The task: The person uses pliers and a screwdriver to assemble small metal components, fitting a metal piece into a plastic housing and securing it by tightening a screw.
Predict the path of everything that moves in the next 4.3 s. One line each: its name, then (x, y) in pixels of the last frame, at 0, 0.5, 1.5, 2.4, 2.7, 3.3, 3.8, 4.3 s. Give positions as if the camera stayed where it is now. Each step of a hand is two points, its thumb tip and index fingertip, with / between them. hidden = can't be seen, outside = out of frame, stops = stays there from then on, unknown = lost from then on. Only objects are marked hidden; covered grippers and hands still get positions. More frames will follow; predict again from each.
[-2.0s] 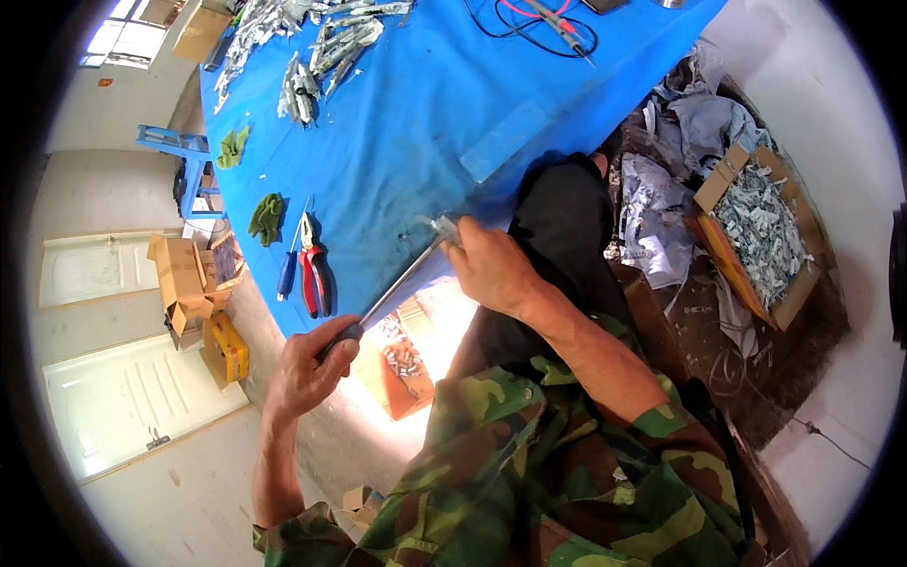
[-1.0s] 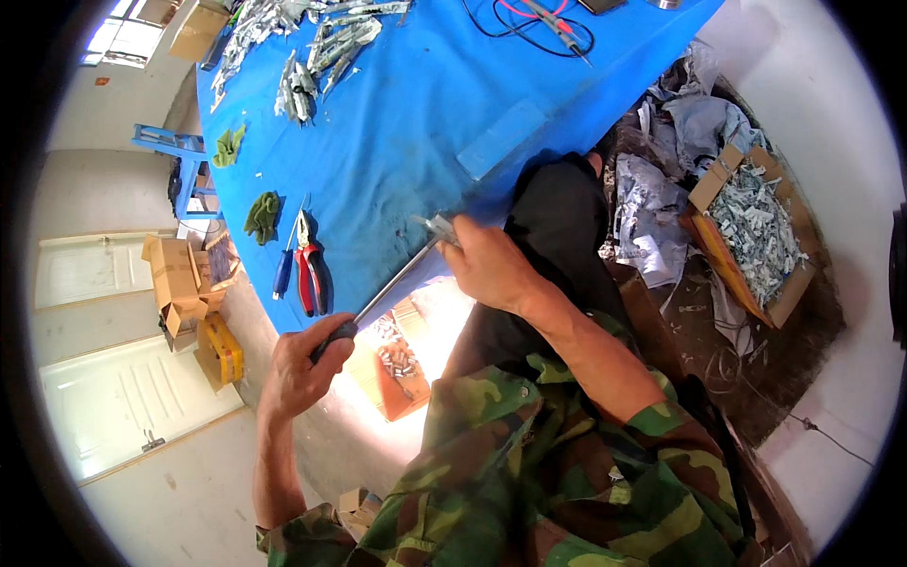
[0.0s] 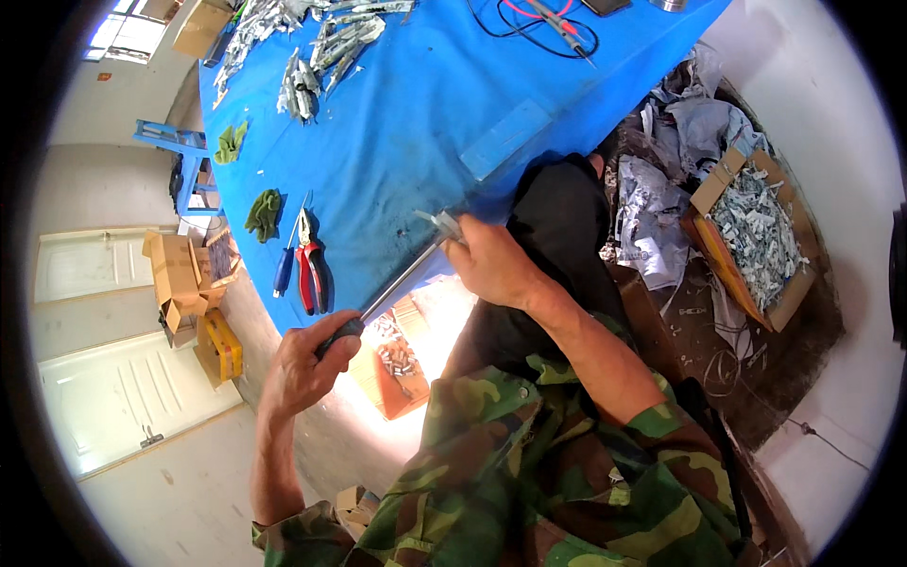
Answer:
long screwdriver with teal handle: (377, 302) (379, 298) (416, 295) (439, 274) (494, 294) (502, 310) (494, 294) (475, 283)
small metal and white plastic component: (445, 227) (445, 225) (450, 236) (544, 218) (604, 210) (592, 227) (567, 213) (530, 204)
left hand: (354, 338)/(354, 321) (356, 339)/(353, 312) (403, 327)/(404, 313) (422, 322)/(424, 309) (478, 353)/(467, 330) (483, 371)/(473, 345) (478, 353)/(469, 330) (470, 347)/(460, 329)
right hand: (444, 242)/(463, 245) (443, 241)/(460, 246) (446, 256)/(456, 267) (557, 203)/(520, 211) (620, 203)/(600, 184) (610, 234)/(607, 218) (582, 222)/(582, 205) (542, 211)/(537, 192)

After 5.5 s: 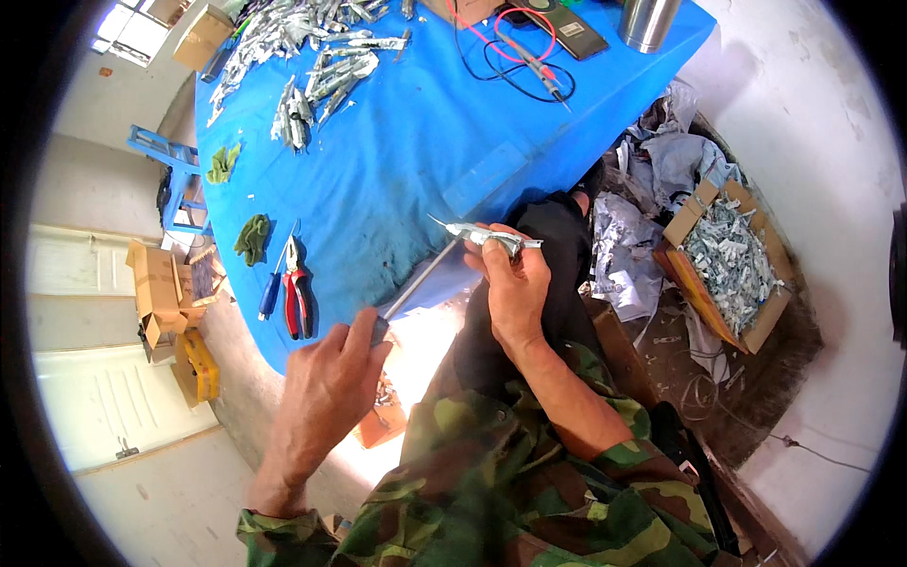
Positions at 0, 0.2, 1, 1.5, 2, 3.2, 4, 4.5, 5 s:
long screwdriver with teal handle: (404, 298) (412, 313) (414, 311) (399, 303) (421, 320) (371, 275) (410, 299) (409, 306) (373, 279)
small metal and white plastic component: (488, 237) (483, 238) (483, 239) (480, 239) (485, 238) (471, 244) (477, 233) (473, 232) (464, 238)
left hand: (379, 353)/(368, 323) (400, 362)/(392, 338) (400, 358)/(398, 334) (380, 353)/(374, 326) (401, 375)/(395, 345) (331, 308)/(333, 285) (375, 361)/(368, 329) (384, 360)/(376, 334) (334, 317)/(327, 287)
right hand: (490, 242)/(490, 229) (487, 243)/(488, 232) (486, 245)/(490, 233) (485, 246)/(487, 231) (490, 243)/(489, 235) (479, 257)/(478, 238) (496, 231)/(490, 230) (491, 234)/(488, 228) (481, 249)/(480, 232)

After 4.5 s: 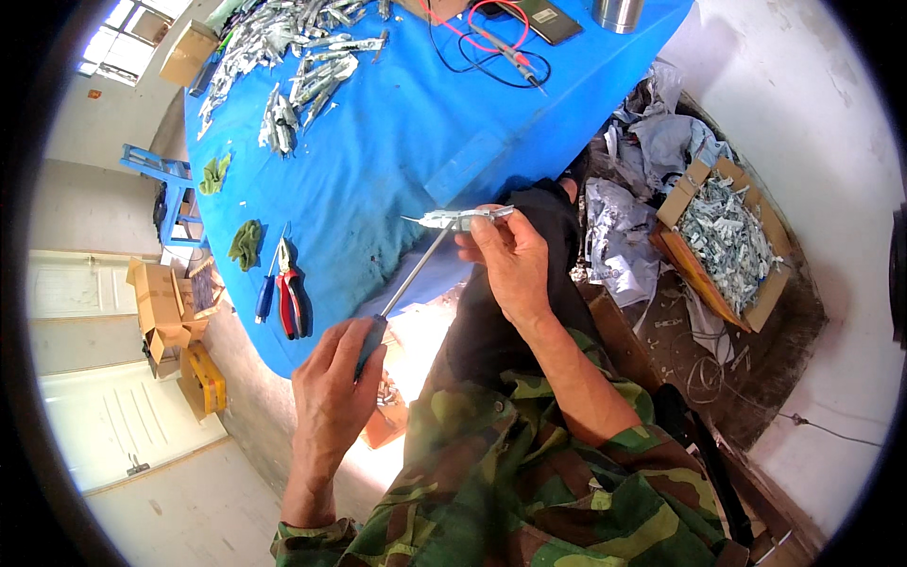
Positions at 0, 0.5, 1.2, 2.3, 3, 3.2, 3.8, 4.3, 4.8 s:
long screwdriver with teal handle: (398, 293) (358, 265) (363, 262) (389, 284) (371, 190) (384, 155) (391, 144) (368, 214) (383, 300)
small metal and white plastic component: (461, 218) (451, 224) (454, 219) (459, 215) (451, 223) (456, 222) (444, 237) (464, 214) (492, 232)
left hand: (376, 349)/(366, 322) (322, 305)/(314, 275) (327, 300)/(315, 274) (358, 345)/(350, 318) (351, 124)/(299, 144) (393, 62)/(325, 77) (427, 34)/(369, 40) (316, 209)/(291, 198) (336, 337)/(321, 333)
right hand: (478, 219)/(476, 215) (469, 235)/(467, 218) (477, 226)/(473, 207) (468, 227)/(478, 214) (459, 236)/(470, 223) (459, 239)/(470, 224) (451, 253)/(460, 232) (470, 227)/(472, 210) (517, 218)/(506, 201)

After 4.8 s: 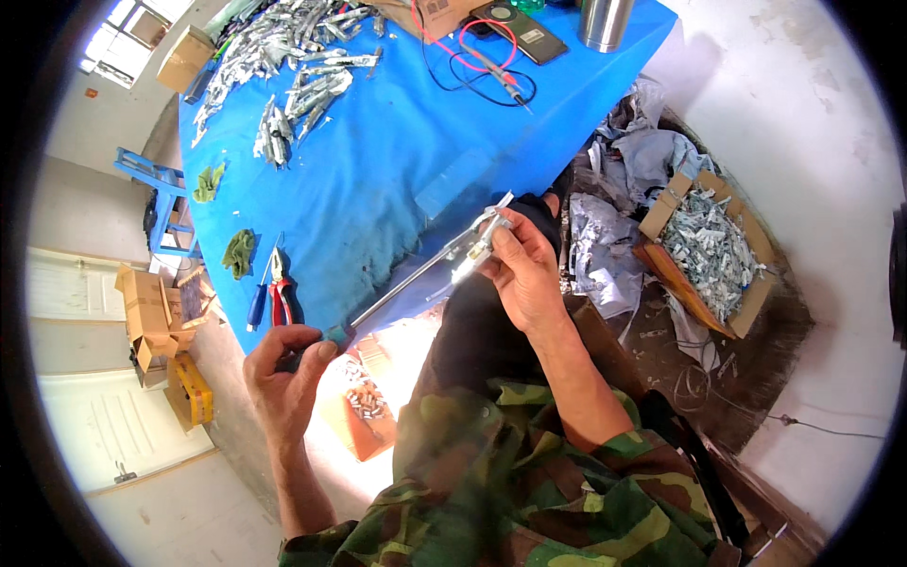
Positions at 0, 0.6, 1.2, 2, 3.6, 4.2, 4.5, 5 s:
long screwdriver with teal handle: (374, 308) (406, 300) (386, 301) (333, 230) (340, 225) stops
small metal and white plastic component: (478, 244) (508, 251) (480, 273) (477, 278) (486, 277) (464, 279) (468, 263) (455, 275)
left hand: (330, 343)/(314, 339) (380, 355)/(361, 339) (362, 355)/(347, 343) (333, 277)/(314, 263) (314, 267)/(311, 255) (533, 194)/(504, 135) (426, 236)/(415, 216) (445, 290)/(431, 267)
right hand: (502, 230)/(491, 214) (526, 237)/(504, 220) (492, 249)/(459, 239) (494, 248)/(463, 256) (501, 250)/(473, 247) (487, 251)/(458, 240) (479, 260)/(463, 235) (449, 288)/(453, 252)

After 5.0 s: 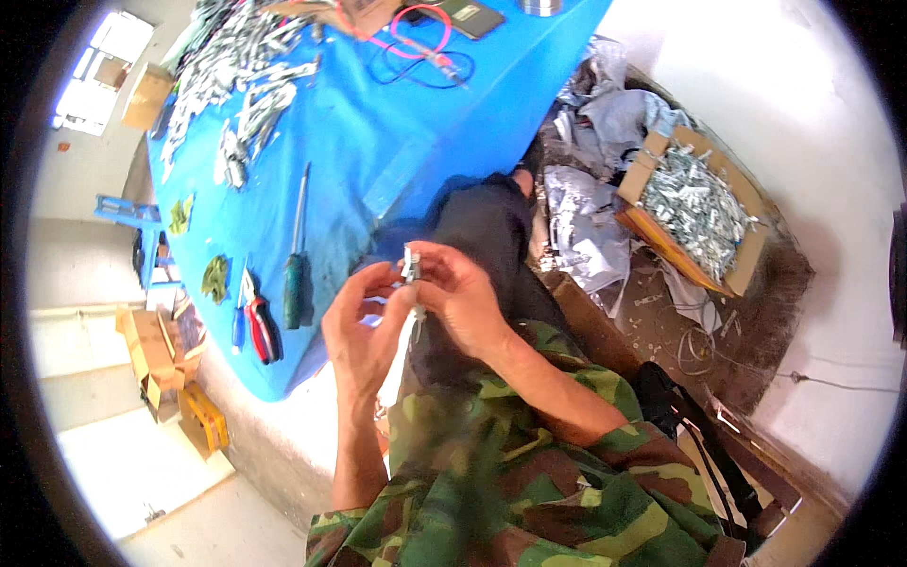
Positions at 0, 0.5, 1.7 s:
small metal and white plastic component: (411, 272) (385, 287) (408, 296)
left hand: (401, 290)/(385, 269) (373, 293)/(366, 285) (322, 295)/(314, 283)
right hand: (407, 286)/(408, 249) (397, 306)/(400, 280) (411, 293)/(402, 285)

